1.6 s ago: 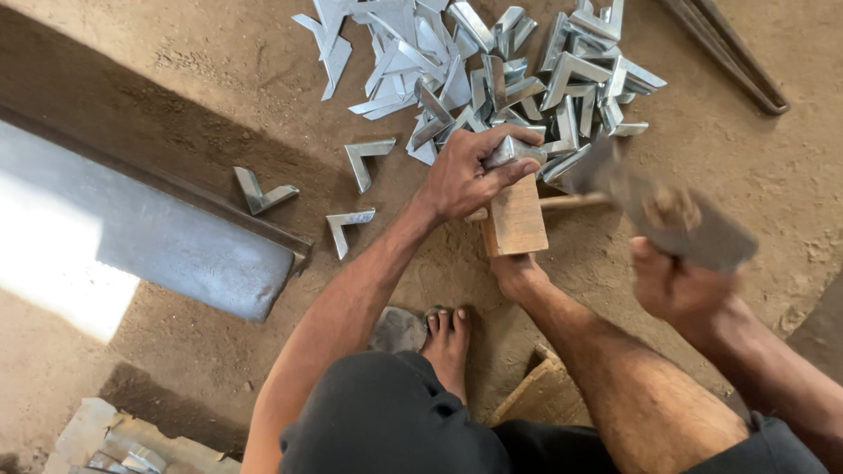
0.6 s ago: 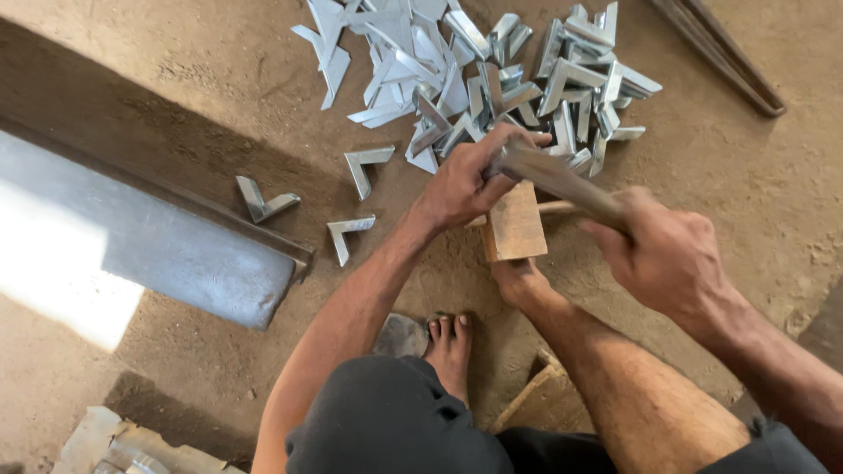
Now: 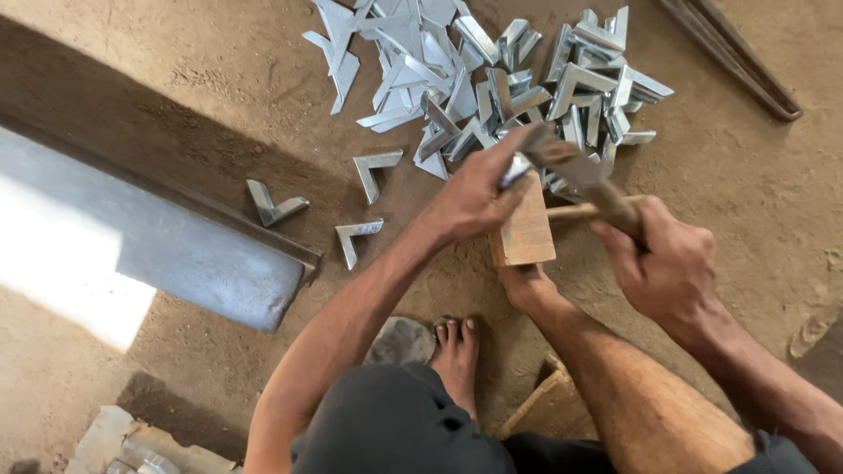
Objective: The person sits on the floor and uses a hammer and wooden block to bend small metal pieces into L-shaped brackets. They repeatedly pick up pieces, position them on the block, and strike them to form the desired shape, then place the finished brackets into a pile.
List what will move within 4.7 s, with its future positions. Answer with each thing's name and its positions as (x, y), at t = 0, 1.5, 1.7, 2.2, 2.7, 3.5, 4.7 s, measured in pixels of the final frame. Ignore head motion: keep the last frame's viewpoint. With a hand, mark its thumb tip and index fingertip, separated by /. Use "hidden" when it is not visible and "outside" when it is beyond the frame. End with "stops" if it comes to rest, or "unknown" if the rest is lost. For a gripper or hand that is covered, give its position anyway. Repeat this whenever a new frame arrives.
hammer with wooden handle: (595, 188) (582, 192) (630, 236) (659, 183) (790, 292) (631, 197) (761, 256)
L-shaped metal bracket: (369, 167) (509, 162) (519, 162) (505, 161) (507, 172) (529, 164) hidden
L-shaped metal bracket: (349, 236) (349, 236) (349, 236) (349, 236) (349, 236) (349, 236) (519, 164)
left hand: (544, 180)/(559, 114) (531, 181)/(535, 140) (531, 180)/(533, 149) (521, 195)/(522, 138) (539, 172)/(538, 168) (550, 184)/(548, 87) (538, 179)/(536, 137)
right hand: (618, 229)/(635, 238) (620, 240)/(635, 237) (610, 237)/(626, 232) (647, 225)/(660, 241) (712, 287)/(688, 265) (615, 231)/(627, 238) (690, 261)/(681, 261)

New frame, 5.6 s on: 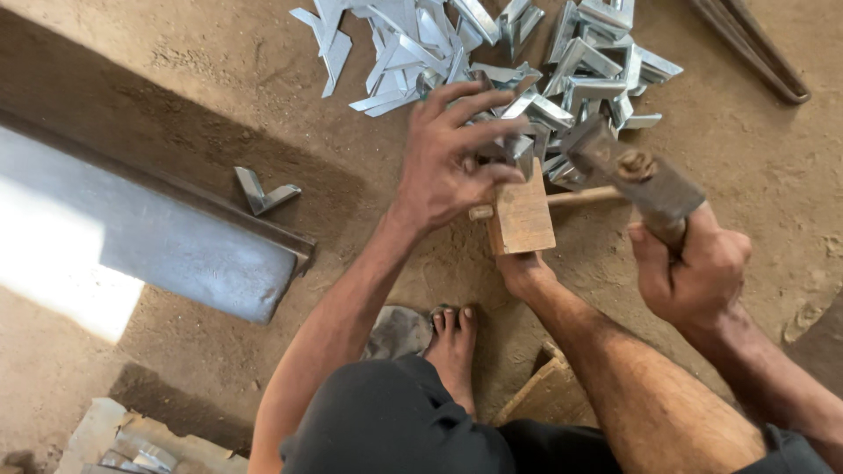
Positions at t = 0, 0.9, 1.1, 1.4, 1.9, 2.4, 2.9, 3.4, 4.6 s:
hammer with wooden handle: (651, 198) (622, 238) (624, 166) (695, 188) (641, 186) (685, 196) (661, 196) (677, 191) (667, 183)
L-shaped metal bracket: (507, 147) (522, 151) (516, 146) (522, 170) (518, 149) hidden hidden hidden hidden
L-shaped metal bracket: (261, 199) (261, 199) (261, 199) (261, 199) (261, 199) (268, 202) (363, 171) (512, 144) (529, 147)
left hand: (524, 180)/(530, 131) (538, 170)/(553, 115) (529, 170)/(533, 92) (546, 189)/(541, 166) (546, 166)/(548, 106) (273, 187)/(237, 176) (373, 178)/(351, 158) (546, 164)/(546, 116) (535, 194)/(540, 166)
right hand: (641, 224)/(661, 232) (607, 221)/(619, 219) (623, 205)/(639, 220) (672, 231)/(675, 249) (630, 215)/(645, 217) (655, 222)/(653, 245) (638, 233)/(638, 246) (664, 246)/(668, 249) (661, 239)/(669, 248)

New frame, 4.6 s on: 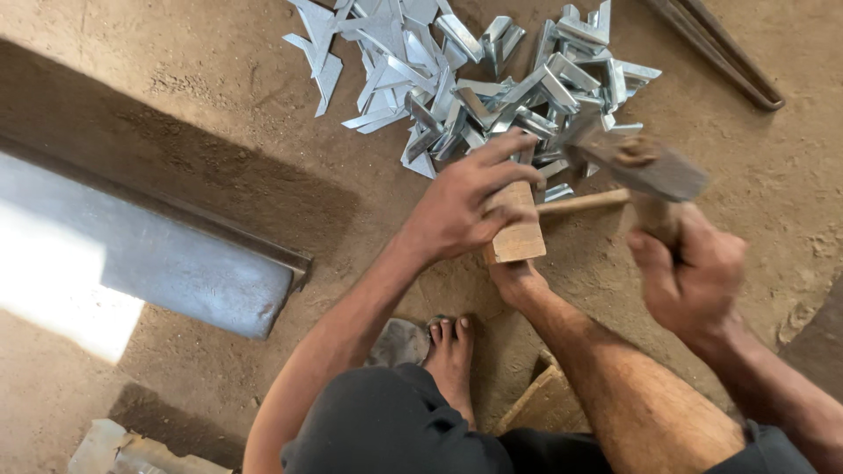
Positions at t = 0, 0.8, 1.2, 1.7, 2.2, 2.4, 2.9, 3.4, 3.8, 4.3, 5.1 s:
hammer with wooden handle: (648, 191) (599, 250) (644, 188) (726, 280) (578, 199) (683, 221) (708, 208) stops
wooden block mallet: (518, 226) (518, 226) (518, 226) (518, 226) (518, 226) (518, 226) (503, 215) (731, 239) stops
L-shaped metal bracket: (516, 161) (505, 164) (500, 165) (497, 175) (505, 160) (531, 133) hidden hidden hidden hidden hidden
left hand: (525, 205)/(529, 177) (518, 183)/(528, 131) (508, 213)/(499, 154) (509, 180)/(520, 173) (517, 172)/(527, 137) (552, 175)/(531, 71) (307, 227)/(290, 202) (286, 242)/(278, 240) (284, 252)/(277, 248) (315, 378)/(314, 371) (287, 284)/(283, 254)
right hand: (648, 244)/(656, 253) (590, 223)/(615, 226) (642, 226)/(651, 243) (674, 295)/(675, 280) (605, 226)/(619, 224) (671, 227)/(698, 218) (544, 230)/(544, 207) (482, 206)/(458, 170) (465, 272)/(458, 215) (435, 341)/(425, 309) (551, 239)/(585, 189)

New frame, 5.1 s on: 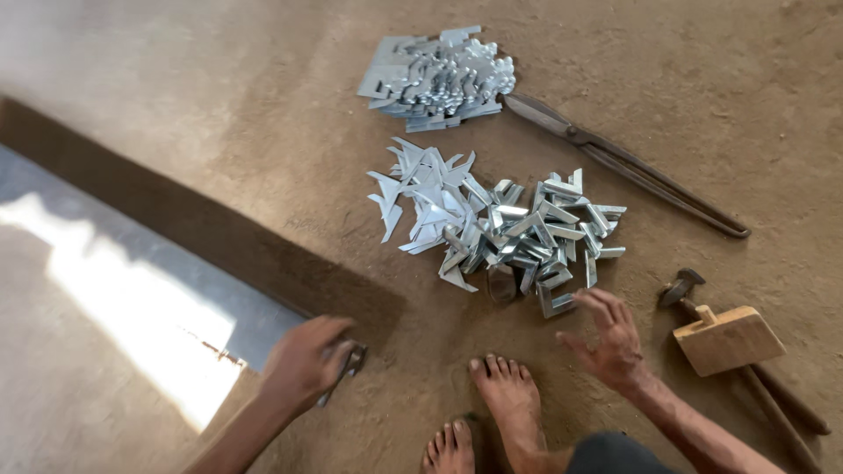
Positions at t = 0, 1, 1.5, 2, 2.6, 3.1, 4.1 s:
large metal shears: (616, 158) (616, 158) (603, 129) (739, 144) stops
small pointed stake anvil: (501, 282) (501, 282) (501, 282) (501, 282) (501, 282) (505, 293) (604, 271)
pile of bent metal brackets: (540, 237) (579, 186) (579, 191) (579, 191) (600, 113) stops
pile of flat metal corner pieces: (424, 198) (424, 198) (424, 198) (424, 198) (424, 198) (428, 211) (485, 181)
left hand: (350, 350)/(351, 329) (532, 227)/(574, 173) (464, 240)/(508, 186) (508, 247)/(526, 207) (564, 130)/(602, 84) (447, 303)/(486, 278) (511, 206)/(486, 152)
right hand: (558, 337)/(576, 295) (570, 242)/(586, 197) (519, 316)/(529, 278) (553, 296)/(576, 243) (574, 154)/(608, 106) (511, 290)/(509, 270) (586, 259)/(596, 252)

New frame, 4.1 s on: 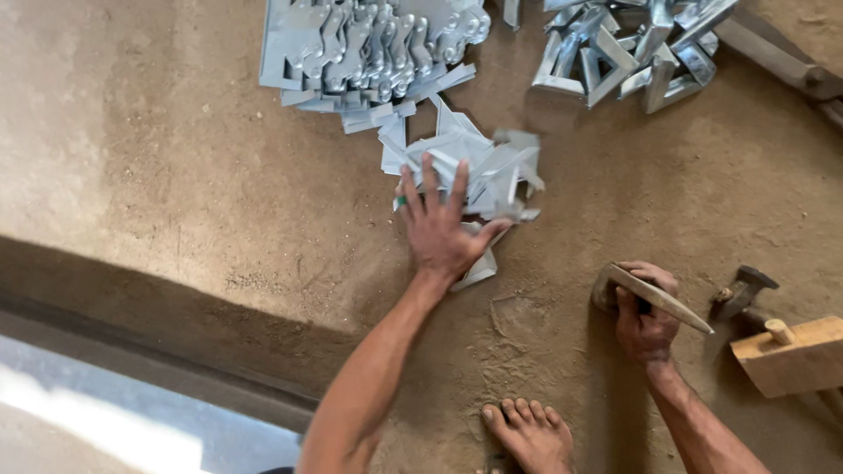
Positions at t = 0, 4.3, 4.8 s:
left hand: (511, 220)/(464, 153) outside unknown
right hand: (619, 277)/(634, 269) (144, 363)/(58, 348) unknown

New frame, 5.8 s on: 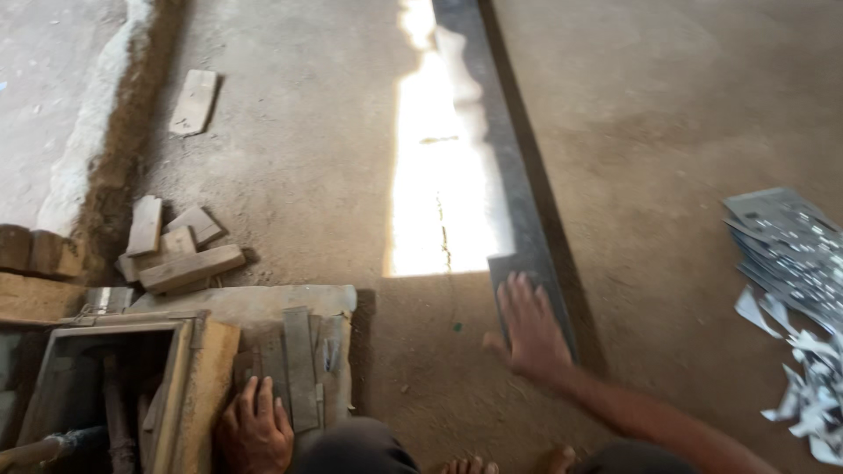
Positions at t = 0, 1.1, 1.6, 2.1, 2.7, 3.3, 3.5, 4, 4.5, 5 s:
long steel rail: (494, 171) (514, 217) (513, 225) (495, 187) (525, 191) (644, 182) stops
stack of embossed metal plates: (790, 250) (790, 250) (790, 250) (790, 250) (790, 250) (784, 275) (776, 275) (776, 265) (778, 267) (773, 262)
left hand: (281, 398)/(270, 378) (525, 301)/(491, 274) (508, 303)/(472, 279) (492, 343)/(463, 304) (508, 301)/(497, 278) (829, 226)/(801, 212) (794, 229)/(779, 217) (786, 238)/(774, 227) (792, 241)/(781, 231) (774, 317)/(777, 313)
right hand: (485, 335)/(505, 284) (555, 362)/(550, 356) (543, 365)/(546, 366) (478, 372)/(488, 366) outside outside outside (831, 276)/outside (828, 266)/outside (840, 269)/(825, 289)

